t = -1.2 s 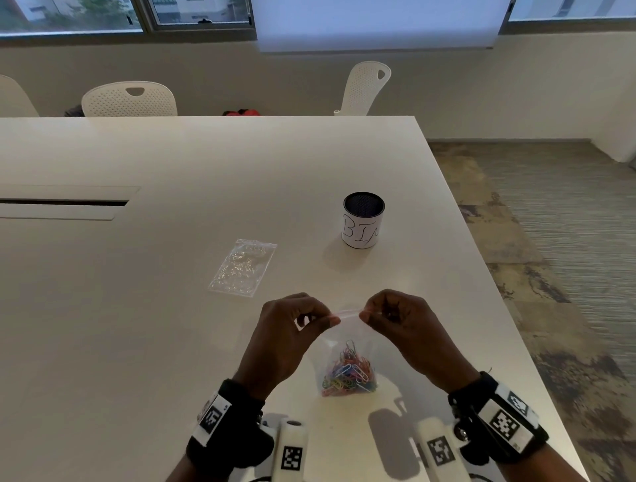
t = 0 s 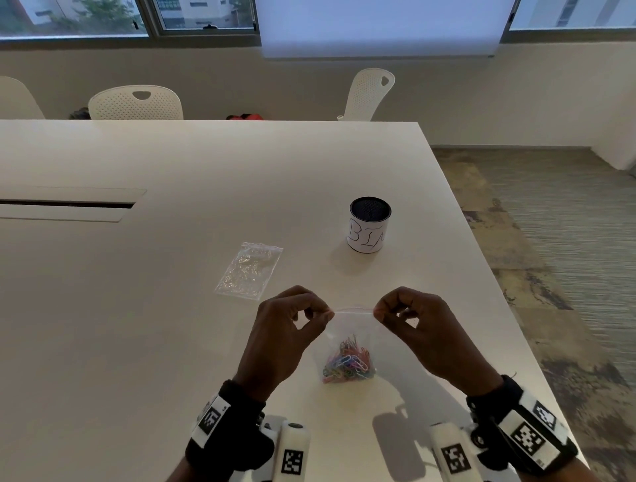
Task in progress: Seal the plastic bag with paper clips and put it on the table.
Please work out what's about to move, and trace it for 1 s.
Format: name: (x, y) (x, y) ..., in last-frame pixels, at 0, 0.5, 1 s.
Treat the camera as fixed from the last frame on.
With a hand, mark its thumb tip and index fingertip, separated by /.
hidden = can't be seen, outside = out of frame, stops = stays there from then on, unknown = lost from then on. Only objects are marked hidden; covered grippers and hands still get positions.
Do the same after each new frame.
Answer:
clear zip bag of colorful paper clips: (349, 348) (346, 330) (329, 282)
left hand: (329, 317)/(329, 321) (335, 310)/(337, 312) (266, 265)/(266, 251)
right hand: (380, 312)/(380, 317) (362, 347)/(354, 292) (320, 295)/(327, 288)

